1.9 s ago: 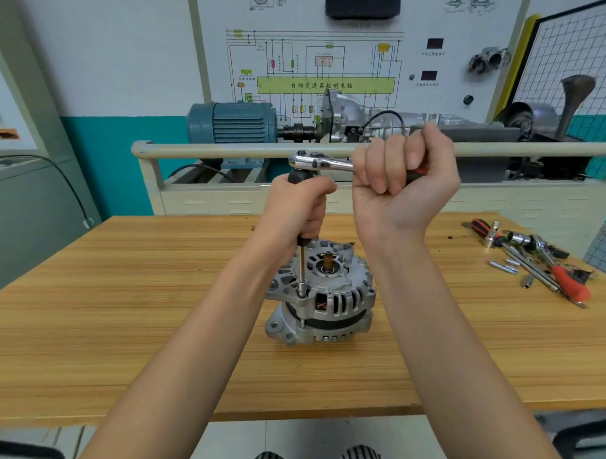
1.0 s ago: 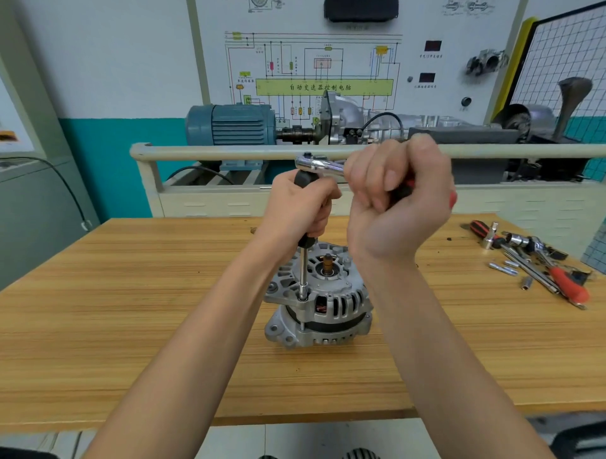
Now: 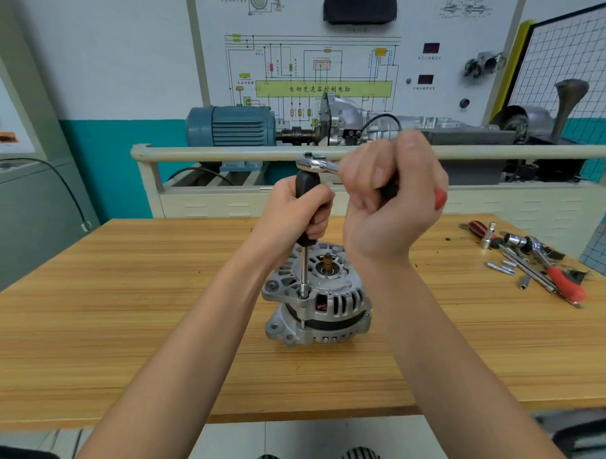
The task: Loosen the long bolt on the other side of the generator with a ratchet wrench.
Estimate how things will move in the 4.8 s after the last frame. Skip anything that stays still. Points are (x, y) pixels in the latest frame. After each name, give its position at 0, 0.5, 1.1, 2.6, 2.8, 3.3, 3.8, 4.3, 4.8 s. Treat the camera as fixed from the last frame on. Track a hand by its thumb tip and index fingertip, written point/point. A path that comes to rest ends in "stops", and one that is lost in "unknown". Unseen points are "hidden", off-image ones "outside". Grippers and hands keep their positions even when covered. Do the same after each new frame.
ratchet wrench with red and black handle: (348, 172) (347, 167) (353, 163) (349, 165) (352, 163) (349, 172) (351, 166) (357, 162) (346, 173)
left hand: (333, 197)/(317, 210) (328, 189)/(306, 196) (349, 192)/(318, 205) (336, 195)/(312, 207) (350, 190)/(317, 201) (331, 188)/(309, 194) (335, 190)/(312, 204) (340, 202)/(319, 208) (332, 192)/(315, 197)
right hand: (384, 133)/(383, 173) (400, 128)/(405, 164) (400, 130)/(413, 158) (403, 119)/(410, 158) (399, 131)/(410, 157) (391, 131)/(388, 173) (404, 125)/(405, 167) (410, 121)/(420, 154) (390, 130)/(390, 173)

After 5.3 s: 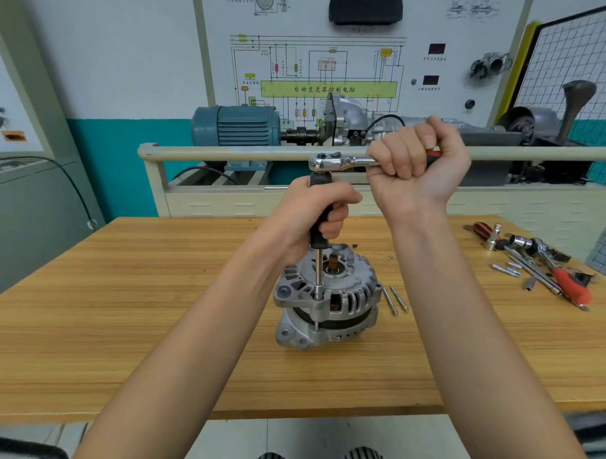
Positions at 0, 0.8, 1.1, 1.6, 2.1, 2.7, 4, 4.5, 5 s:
left hand: (359, 201)/(336, 205) (365, 200)/(329, 212) (344, 195)/(324, 200) (363, 195)/(334, 204) (352, 195)/(329, 202) (340, 192)/(323, 197) (344, 194)/(323, 199) (363, 196)/(330, 209) (355, 198)/(331, 204)
right hand: (423, 120)/(432, 149) (423, 126)/(436, 157) (422, 128)/(419, 174) (420, 130)/(434, 158) (413, 123)/(410, 169) (395, 133)/(396, 168) (417, 126)/(413, 172) (420, 125)/(434, 155) (425, 114)/(423, 162)

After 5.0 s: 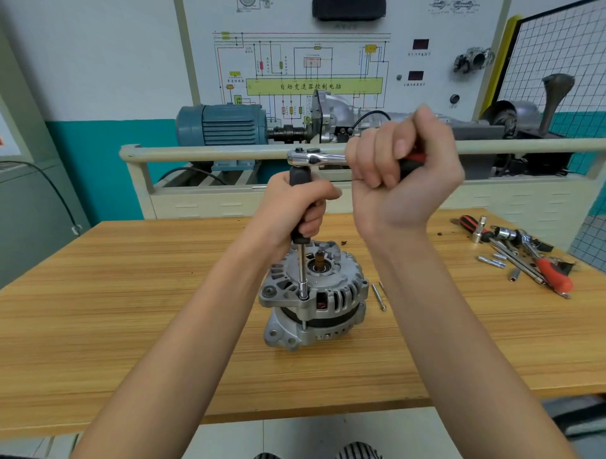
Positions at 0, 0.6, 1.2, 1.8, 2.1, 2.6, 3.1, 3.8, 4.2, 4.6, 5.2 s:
left hand: (337, 196)/(312, 202) (325, 192)/(308, 197) (326, 192)/(308, 198) (335, 192)/(310, 208) (330, 194)/(312, 203) (329, 189)/(311, 198) (339, 193)/(309, 201) (347, 196)/(309, 206) (336, 197)/(312, 198) (336, 192)/(309, 201) (342, 193)/(309, 206)
right hand: (400, 109)/(399, 157) (372, 129)/(370, 161) (380, 121)/(379, 161) (403, 118)/(409, 157) (392, 120)/(388, 169) (392, 120)/(390, 168) (406, 113)/(412, 148) (409, 121)/(419, 152) (398, 119)/(396, 161) (407, 116)/(412, 160) (405, 117)/(415, 148)

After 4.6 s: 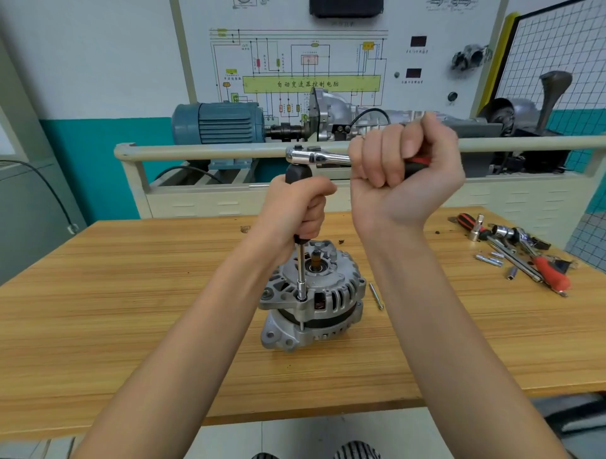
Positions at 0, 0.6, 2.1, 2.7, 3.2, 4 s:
ratchet wrench with red and black handle: (348, 160) (345, 156) (343, 155) (342, 152) (333, 161) (342, 157)
right hand: (403, 114)/(407, 159) (401, 115)/(411, 146) (396, 117)/(405, 148) (391, 112)/(404, 140) (381, 112)/(379, 156) (399, 108)/(398, 157)

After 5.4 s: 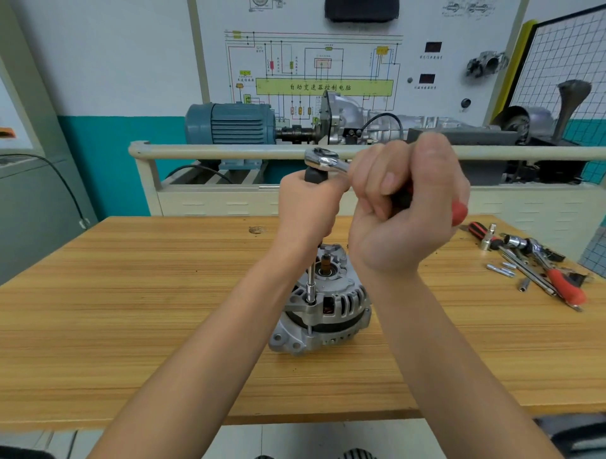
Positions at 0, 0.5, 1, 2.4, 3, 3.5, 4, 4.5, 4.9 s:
ratchet wrench with red and black handle: (360, 174) (367, 161) (363, 158) (360, 157) (363, 159) (364, 164) (363, 157) (354, 169) (365, 158)
left hand: (337, 192)/(322, 196) (347, 196)/(318, 203) (355, 199)/(321, 207) (350, 197)/(320, 206) (344, 196)/(324, 201) (343, 190)/(321, 202) (353, 198)/(323, 208) (332, 196)/(318, 199) (355, 196)/(321, 209)
right hand: (404, 134)/(393, 185) (426, 122)/(432, 158) (419, 119)/(429, 151) (415, 118)/(426, 149) (426, 111)/(420, 162) (423, 121)/(425, 164) (414, 119)/(426, 149) (397, 125)/(395, 164) (419, 120)/(431, 151)

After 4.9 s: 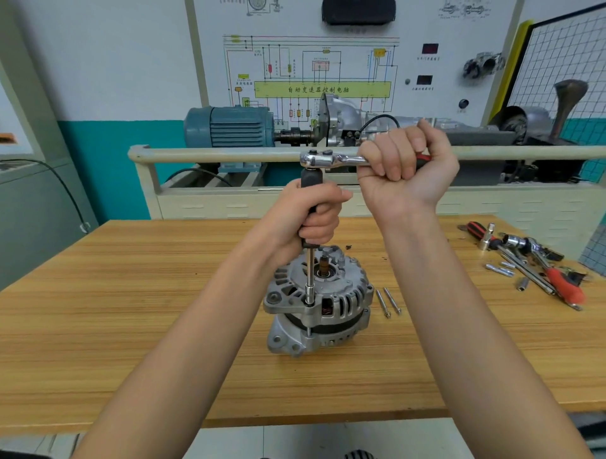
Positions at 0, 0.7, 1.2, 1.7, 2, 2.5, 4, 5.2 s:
left hand: (351, 197)/(318, 211) (355, 202)/(318, 213) (342, 200)/(318, 206) (335, 194)/(315, 199) (346, 200)/(317, 209) (335, 194)/(316, 200) (338, 202)/(313, 206) (337, 201)/(314, 204)
right hand: (413, 122)/(424, 153) (413, 123)/(426, 153) (416, 118)/(414, 166) (412, 127)/(406, 175) (411, 117)/(422, 152) (400, 128)/(397, 164) (406, 115)/(399, 165) (405, 122)/(398, 169)

